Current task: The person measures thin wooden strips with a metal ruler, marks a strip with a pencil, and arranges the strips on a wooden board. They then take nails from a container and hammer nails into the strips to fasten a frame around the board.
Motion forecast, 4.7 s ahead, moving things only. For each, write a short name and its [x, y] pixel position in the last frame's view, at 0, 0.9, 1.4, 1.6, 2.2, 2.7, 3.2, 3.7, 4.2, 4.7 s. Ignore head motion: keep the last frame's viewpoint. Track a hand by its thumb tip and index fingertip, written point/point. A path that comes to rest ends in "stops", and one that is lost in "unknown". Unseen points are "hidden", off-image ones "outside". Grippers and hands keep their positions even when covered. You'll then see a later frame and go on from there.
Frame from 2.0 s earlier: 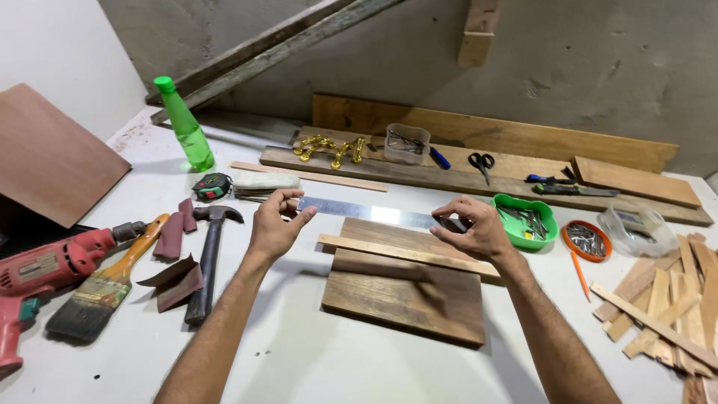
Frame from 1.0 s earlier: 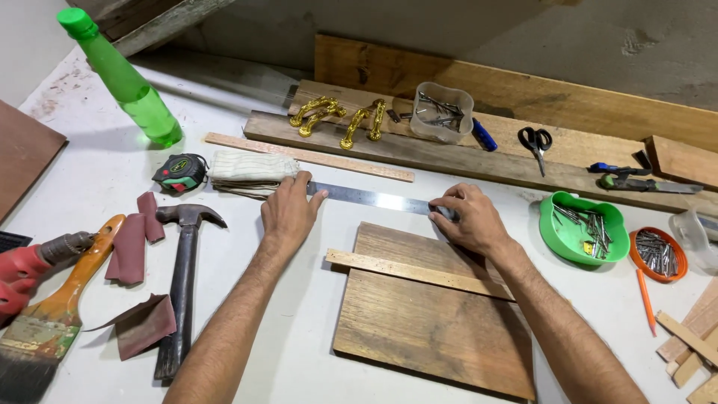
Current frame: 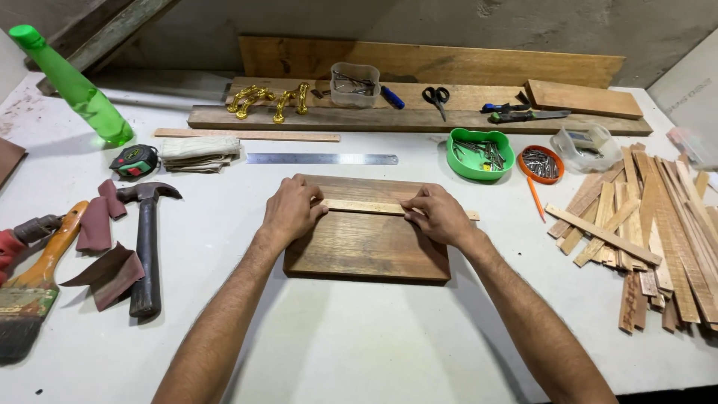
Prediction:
dark rectangular wooden board: [368, 230] [368, 230] [368, 230] [368, 230] [368, 230] [372, 225] [352, 229] [278, 229] [256, 231] [265, 223]
long pale wooden strip: [381, 209] [367, 206] [406, 172] [435, 179] [450, 186] [460, 185] stops
left hand: [328, 211]/[317, 200] [351, 209]/[346, 194] [382, 175]/[366, 137] [424, 194]/[414, 159] [456, 205]/[449, 183] [390, 206]/[379, 175] [322, 219]/[292, 194] [242, 218]/[217, 203] [288, 197]/[273, 177] [400, 186]/[397, 166]
right hand: [405, 216]/[404, 205] [404, 221]/[403, 216] [422, 188]/[418, 186] [446, 188]/[442, 185] [468, 197]/[472, 188] [426, 214]/[443, 213] [400, 221]/[423, 209] [332, 220]/[353, 206] [351, 209]/[368, 189] [452, 201]/[464, 186]

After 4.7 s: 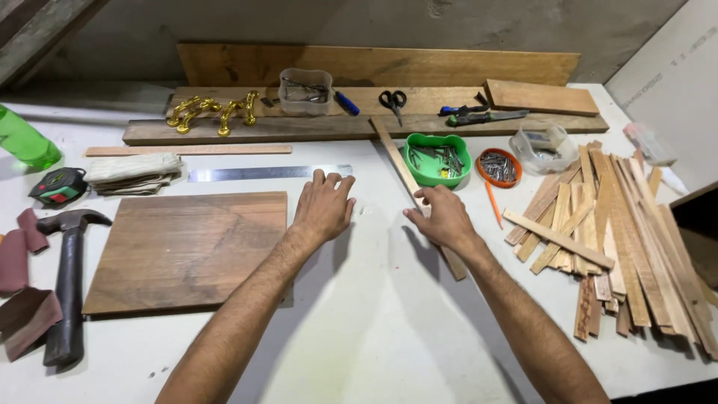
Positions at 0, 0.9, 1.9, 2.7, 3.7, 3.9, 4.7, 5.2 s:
long pale wooden strip: [415, 194] [385, 238] stops
short pale wooden strip: [558, 239] [558, 239] [558, 239] [558, 239] [558, 239] [559, 242] [545, 237] [470, 195]
left hand: [351, 201]/[349, 180] [363, 248]/[362, 228] [375, 228]/[378, 202] [371, 223]/[374, 199] [460, 212]/[454, 204] [503, 223]/[493, 219] [513, 207]/[512, 199] [453, 177]/[466, 161]
right hand: [407, 213]/[419, 197] [380, 249]/[392, 240] [379, 231]/[390, 202] [380, 227]/[388, 198] [470, 248]/[474, 224] [520, 254]/[524, 237] [556, 255]/[555, 247] [495, 234]/[483, 227]

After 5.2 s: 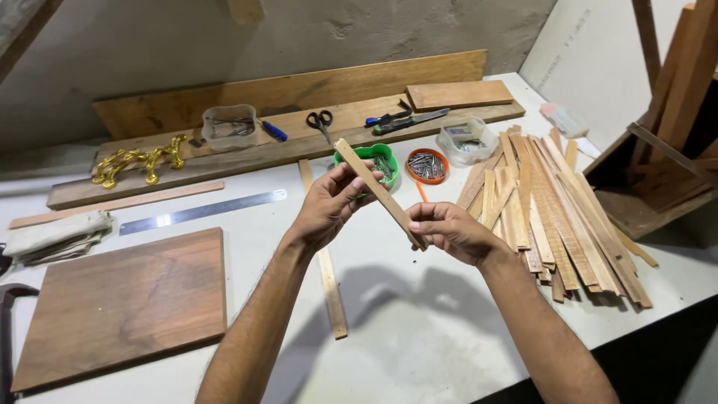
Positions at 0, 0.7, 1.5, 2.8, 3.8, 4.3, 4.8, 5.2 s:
long pale wooden strip: [322, 247] [322, 247] [322, 247] [315, 250] [321, 256] [287, 239] [111, 264] [118, 281]
short pale wooden strip: [381, 194] [384, 211] [529, 227] [516, 229] stops
left hand: [358, 180]/[372, 162] [366, 192]/[369, 182] [522, 249]/[519, 222] [312, 237]/[309, 229] [312, 244]/[317, 230] [275, 218]/[255, 207] [63, 248]/[87, 249] [36, 311]/outside
right hand: [413, 226]/[404, 221] [410, 234]/[398, 219] [529, 245]/[534, 234] [321, 255]/[324, 228] [319, 260]/[327, 238] [299, 243]/[290, 234] [144, 264]/[137, 263] [150, 283]/[146, 270]

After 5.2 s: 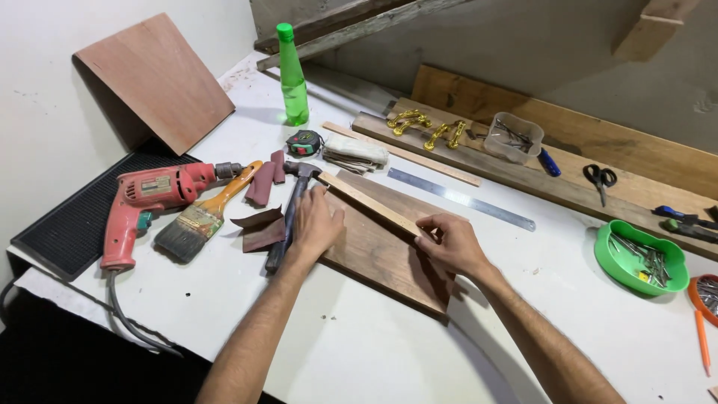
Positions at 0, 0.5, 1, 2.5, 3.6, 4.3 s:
dark rectangular wooden board: [384, 242] [405, 254] [496, 304] [509, 315] stops
long pale wooden strip: [404, 223] [425, 237] [526, 293] [536, 275] stops
long pinkish wooden strip: [399, 153] [399, 153] [399, 153] [399, 153] [400, 161] [419, 150]
left hand: [342, 205]/[323, 188] [365, 234]/[336, 199] [460, 288]/[436, 236] [436, 239]/[431, 222] [382, 151]/[380, 139] [389, 143]/[391, 123]
right hand: [419, 240]/[419, 227] [438, 251]/[440, 241] [546, 312]/[551, 301] [563, 292]/[566, 271] [418, 172]/[423, 161] [443, 161]/[445, 156]

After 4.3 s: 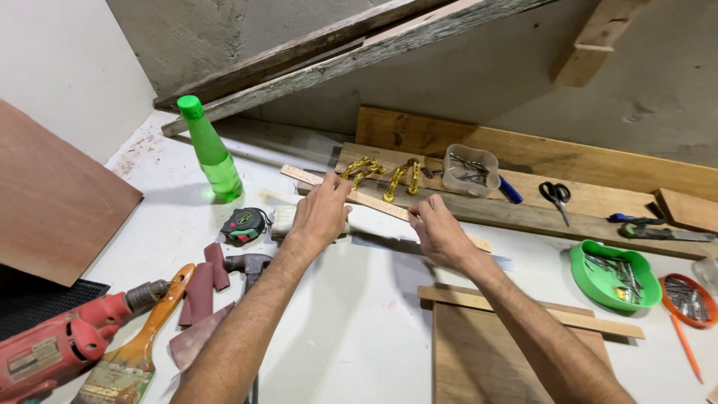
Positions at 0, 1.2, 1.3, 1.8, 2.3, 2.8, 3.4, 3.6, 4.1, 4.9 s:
long pinkish wooden strip: [381, 206] [540, 387] [544, 387] [555, 395] [557, 396] [557, 396] [560, 398] outside outside outside
left hand: [349, 210]/[346, 187] [471, 380]/[462, 363] [473, 380]/[464, 362] [426, 335]/[421, 319] [419, 302]/[418, 290] [429, 306]/[427, 295] [431, 355]/[427, 350] [434, 373]/[430, 370] [435, 389]/[430, 386] [712, 371]/[711, 354]
right hand: [414, 222]/[414, 214] outside/[587, 403] outside/[585, 398] [563, 403]/[557, 376] [530, 326]/[522, 312] [539, 329]/[531, 314] outside/[528, 379] outside/[531, 398] outside outside

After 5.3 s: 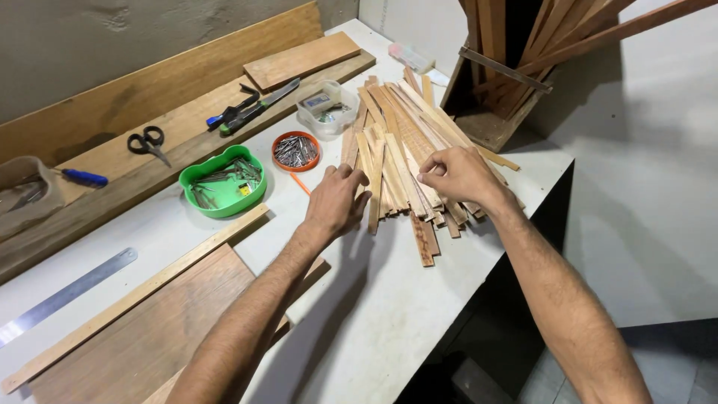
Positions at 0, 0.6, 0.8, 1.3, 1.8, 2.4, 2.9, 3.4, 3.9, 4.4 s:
long pale wooden strip: [146, 294] [146, 294] [146, 294] [146, 294] [146, 294] [146, 294] [146, 294] [146, 294] [146, 294] [170, 276]
short pinkish wooden strip: hidden [420, 171] [419, 171] [417, 150] [290, 164] [156, 249] [62, 361] [69, 400] [113, 392] [112, 397]
left hand: [367, 196]/[362, 184] [391, 187]/[392, 171] [391, 182]/[386, 170] [387, 174]/[381, 168] [301, 160]/[288, 161] [159, 234]/[166, 240] [10, 342]/[23, 325] [39, 382]/[33, 373] [61, 377]/[41, 383] [71, 376]/[51, 366]
right hand: [424, 179]/[426, 174] [422, 197]/[432, 186] [424, 199]/[433, 192] [439, 188]/[444, 183] [334, 206]/[339, 198] [207, 275]/[201, 272] [97, 403]/[91, 376] outside [115, 333]/[97, 308] [144, 300]/[136, 292]

